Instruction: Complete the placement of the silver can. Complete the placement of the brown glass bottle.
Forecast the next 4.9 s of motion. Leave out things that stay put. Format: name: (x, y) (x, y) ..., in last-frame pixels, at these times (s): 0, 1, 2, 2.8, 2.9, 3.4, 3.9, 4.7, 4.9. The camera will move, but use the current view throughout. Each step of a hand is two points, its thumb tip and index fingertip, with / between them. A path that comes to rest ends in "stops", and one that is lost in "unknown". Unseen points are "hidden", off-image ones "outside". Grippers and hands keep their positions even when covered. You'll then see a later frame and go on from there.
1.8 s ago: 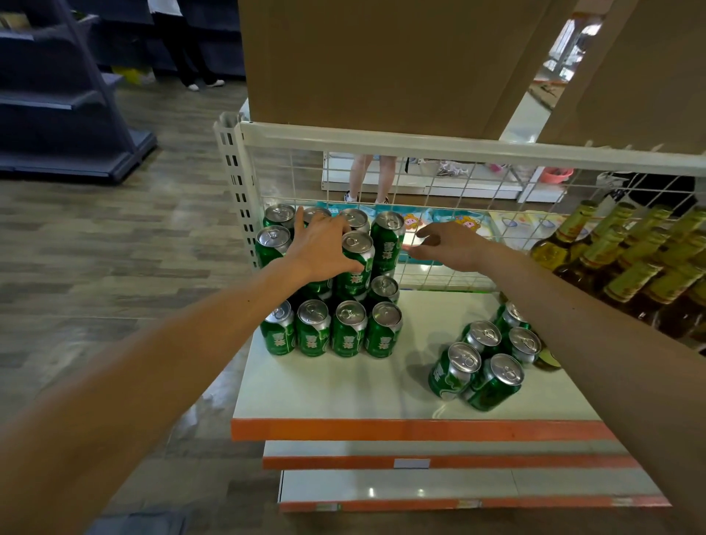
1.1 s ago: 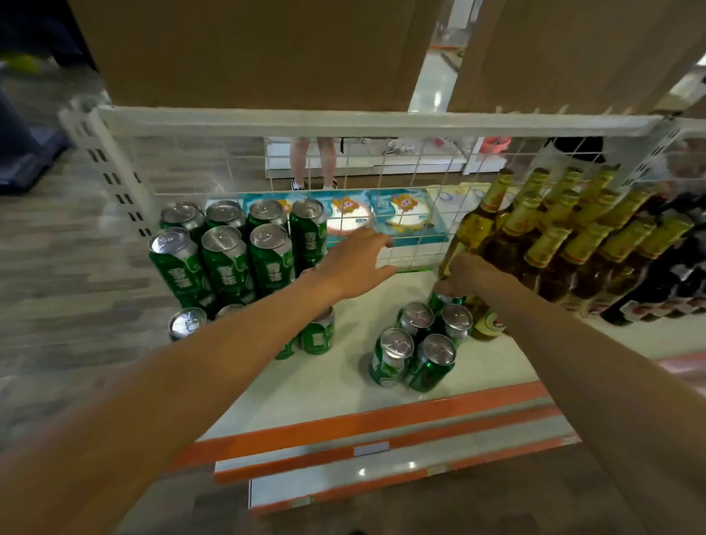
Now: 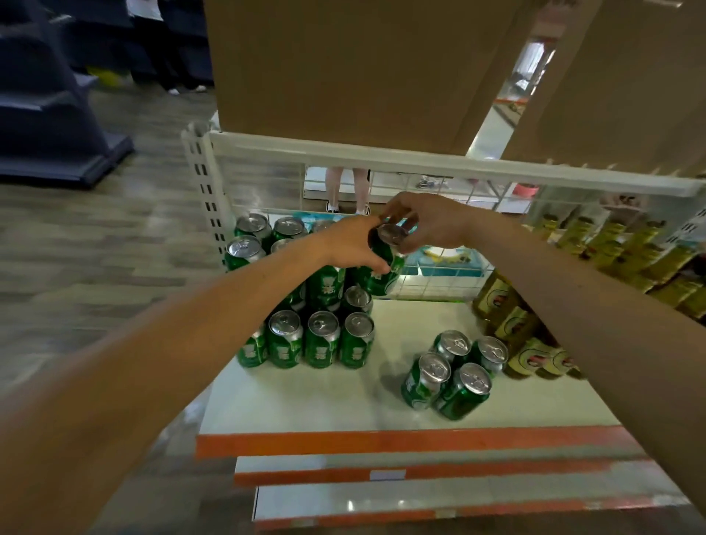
green beer can with silver top: (383, 263) (365, 280) (363, 274) stops
green beer can with silver top: (449, 350) (449, 350) (446, 313) (277, 289) (254, 294) (245, 292) (244, 294) (234, 290) (234, 290)
green beer can with silver top: (425, 379) (425, 379) (425, 379) (425, 379) (425, 379) (425, 379) (425, 379) (419, 359) (394, 323)
left hand: (390, 272)/(390, 236) (378, 279)/(362, 238) (445, 321)/(443, 288) (290, 297)/(264, 273) (268, 304)/(245, 281) (259, 307)/(237, 284) (261, 283)/(225, 244) (416, 379)/(410, 337) (407, 346)/(399, 298)
right hand: (399, 257)/(382, 219) (416, 298)/(418, 282) (459, 307)/(445, 283) (318, 280)/(315, 258) (301, 292)/(302, 272) (298, 330)/(302, 310) (334, 339)/(337, 319) (426, 358)/(420, 327) (399, 325)/(386, 289)

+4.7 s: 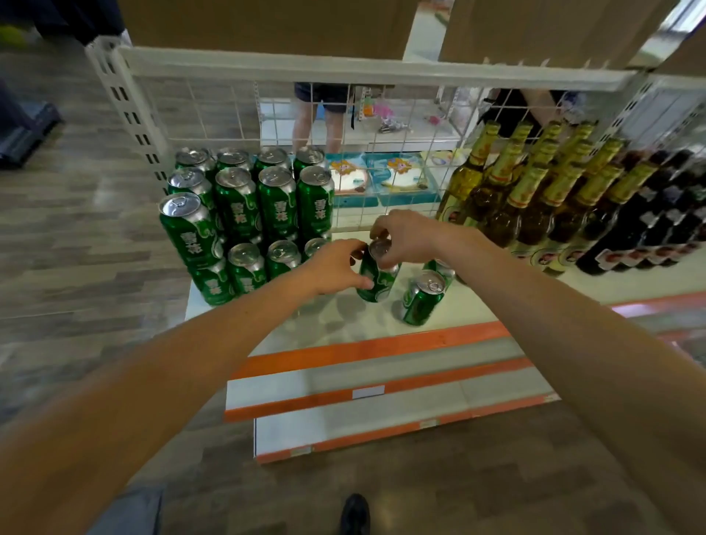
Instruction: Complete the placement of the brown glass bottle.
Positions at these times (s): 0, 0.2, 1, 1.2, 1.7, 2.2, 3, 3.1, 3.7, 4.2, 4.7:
green beer can with silver top: (377, 271) (347, 235) (247, 222) (246, 223) (237, 228) stops
green beer can with silver top: (422, 298) (422, 298) (422, 298) (422, 298) (422, 298) (422, 298) (407, 298) (407, 299) (368, 249) (293, 209) (282, 225)
left hand: (373, 285)/(367, 251) (358, 249)/(348, 209) (262, 220)/(229, 190) (261, 221)/(223, 193) (253, 225)/(221, 200) (296, 208)/(281, 191) (389, 299)/(388, 270) (395, 302)/(393, 270) (380, 256)/(366, 221) (306, 209)/(289, 165) (293, 227)/(271, 190)
right hand: (380, 263)/(374, 238) (348, 229)/(333, 198) (277, 217)/(281, 180) (281, 224)/(287, 190) (280, 226)/(291, 196) (344, 241)/(345, 224) (417, 298)/(412, 264) (415, 299)/(415, 269) (397, 241)/(383, 206) (348, 228)/(345, 206) (345, 242)/(345, 223)

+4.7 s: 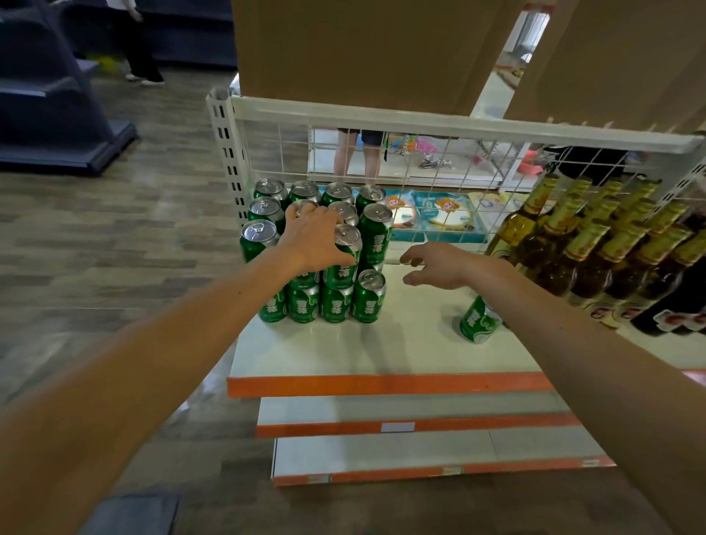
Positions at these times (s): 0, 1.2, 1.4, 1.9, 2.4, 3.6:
green beer can with silver top: (481, 320) (488, 315) (482, 308) (409, 250) (380, 257) (375, 260)
left hand: (356, 259)/(337, 223) (451, 314)/(449, 291) (466, 315)/(459, 280) (420, 256)/(407, 224) (397, 259)/(368, 230) (308, 212)/(289, 189)
right hand: (402, 279)/(401, 259) (487, 303)/(500, 300) (482, 303)/(487, 289) (418, 232)/(423, 215) (420, 255)/(422, 244) (345, 209)/(362, 182)

